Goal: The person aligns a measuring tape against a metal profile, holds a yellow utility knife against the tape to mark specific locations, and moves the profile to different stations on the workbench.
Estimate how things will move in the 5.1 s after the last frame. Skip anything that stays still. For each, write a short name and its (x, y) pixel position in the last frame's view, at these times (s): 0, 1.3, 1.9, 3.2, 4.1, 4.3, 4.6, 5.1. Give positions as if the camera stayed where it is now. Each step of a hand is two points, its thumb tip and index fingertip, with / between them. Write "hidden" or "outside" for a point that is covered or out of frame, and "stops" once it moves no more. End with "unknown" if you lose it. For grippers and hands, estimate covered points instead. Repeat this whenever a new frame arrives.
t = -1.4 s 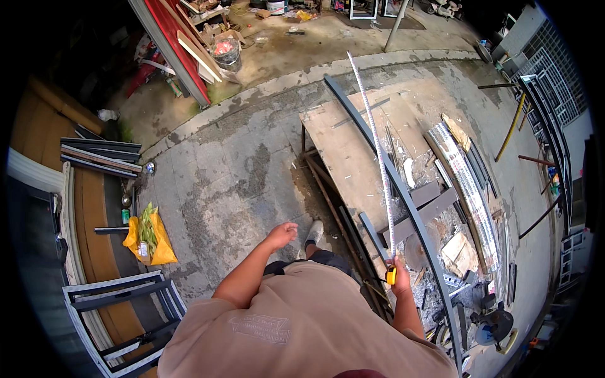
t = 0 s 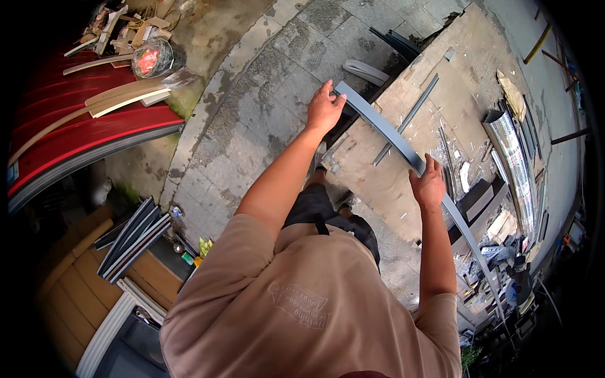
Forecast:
long gray metal profile: (448, 203) (440, 191) (445, 194) (442, 192) (441, 193) (443, 196) (440, 193) (456, 224)
left hand: (344, 96)/(329, 82) (358, 107)/(350, 99) (357, 106)/(348, 98) (357, 108)/(344, 99) (348, 106)/(344, 100) unknown
right hand: (414, 173)/(429, 155) (420, 179)/(428, 169) stops

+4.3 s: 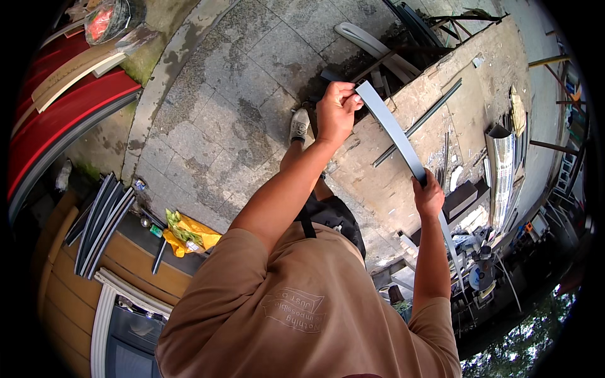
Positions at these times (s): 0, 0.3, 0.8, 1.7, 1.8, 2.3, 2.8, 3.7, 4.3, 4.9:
long gray metal profile: (422, 177) (420, 177) (432, 209) (433, 200) (433, 200) (433, 200) (433, 200) (433, 200) (444, 216) (434, 217)
yellow tape measure: hidden hidden hidden hidden hidden (316, 277) (298, 270) (331, 288) (389, 290) (430, 283)
right hand: (416, 180)/(424, 171) (415, 180)/(424, 170) (413, 179)/(422, 169) (379, 232)/(391, 220) (371, 242)/(380, 233) (327, 271)/(322, 271) (310, 264)/(303, 261) (342, 282)/(336, 281) (397, 285)/(394, 284) (437, 278)/(439, 276)

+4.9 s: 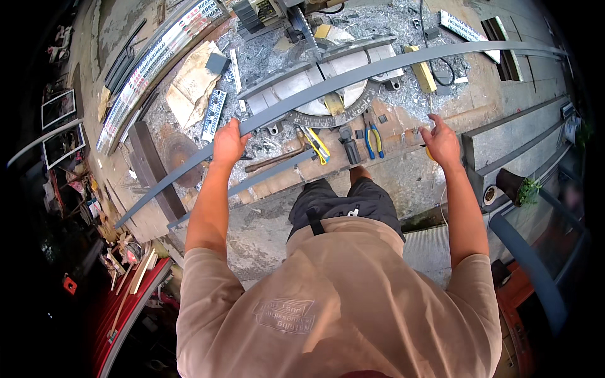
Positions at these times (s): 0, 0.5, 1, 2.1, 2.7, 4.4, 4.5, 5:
long gray metal profile: (312, 93) (322, 95) (324, 99) (315, 89) (309, 87) (317, 84) (312, 83) (313, 78)
left hand: (248, 136)/(237, 127) (246, 138)/(238, 130) (239, 136)/(237, 130) (225, 125)/(226, 116) (255, 116)/(240, 103) (255, 114)/(239, 112) (255, 113)/(239, 110) (254, 112)/(237, 101)
right hand: (423, 131)/(431, 117) (441, 71)/(434, 42) (439, 59)/(439, 54) (432, 48)/(431, 42) (431, 47)/(429, 42) (424, 48)/(424, 44) (424, 48)/(424, 43) (407, 127)/(411, 102)

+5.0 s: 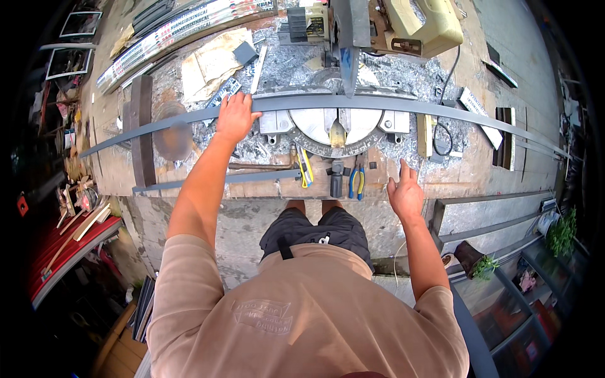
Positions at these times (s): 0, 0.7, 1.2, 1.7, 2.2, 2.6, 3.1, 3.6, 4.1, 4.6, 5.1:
long gray metal profile: (321, 101) (126, 125) (126, 125) (126, 125) (126, 125) (126, 125) (126, 125) (126, 125) (122, 135) stops
yellow tape measure: hidden (386, 230) (333, 226) (233, 204) (153, 209) (143, 214) (125, 205) (97, 177) hidden hidden hidden
left hand: (259, 114)/(247, 96) (249, 214)/(244, 201) (218, 245)/(219, 239) (215, 267)/(218, 265) (208, 267)/(210, 267) (174, 260)/(177, 259) (134, 238)/(136, 236) (112, 203)/(115, 200) (91, 162)/(94, 157) (88, 154)/(92, 151) (90, 152)/(93, 150)
right hand: (393, 179)/(404, 159) (368, 220)/(375, 210) (313, 227)/(323, 219) (215, 210)/(226, 200) (147, 219)/(152, 211) (138, 225)/(147, 213) (119, 207)/(129, 201) (94, 176)/(97, 165) (88, 158)/(87, 145) (90, 154)/(90, 144) (90, 153)/(91, 145)

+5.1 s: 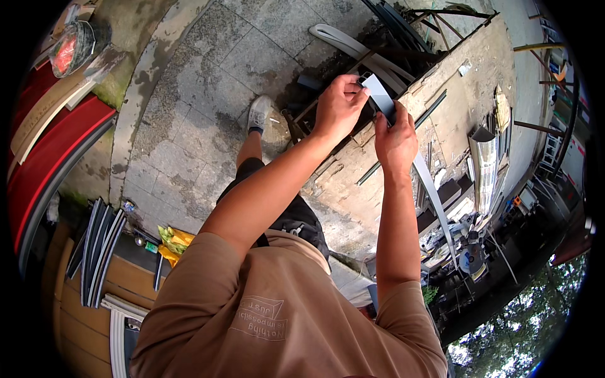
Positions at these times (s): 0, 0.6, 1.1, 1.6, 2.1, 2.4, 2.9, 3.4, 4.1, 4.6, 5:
left hand: (368, 91)/(357, 79) (366, 88)/(358, 79) (358, 75)/(368, 82) (360, 74)/(380, 79) stops

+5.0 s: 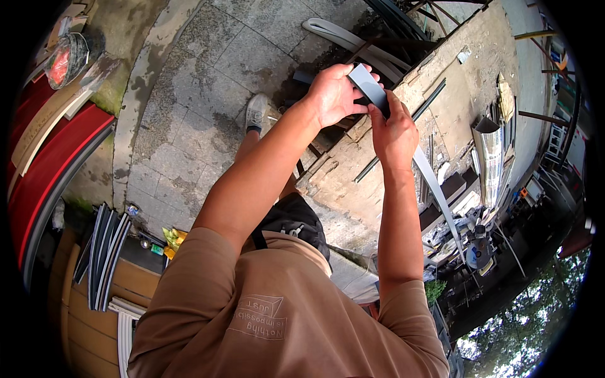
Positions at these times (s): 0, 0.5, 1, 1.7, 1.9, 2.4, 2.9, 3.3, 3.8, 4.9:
long gray metal profile: (426, 170) (428, 170) (427, 170) (427, 170) (427, 170) (433, 181) (430, 168) stops
yellow tape measure: hidden hidden hidden hidden hidden hidden hidden (311, 265) (281, 282) (322, 275)
left hand: (350, 63)/(369, 69) (344, 60)/(369, 68) (345, 59)/(370, 69) (350, 63)/(369, 69) (349, 63)/(369, 69) (330, 49)/(363, 62) (225, 101)/(229, 101) (210, 167)/(210, 166) (310, 207)/(304, 201) (406, 242)/(405, 236)

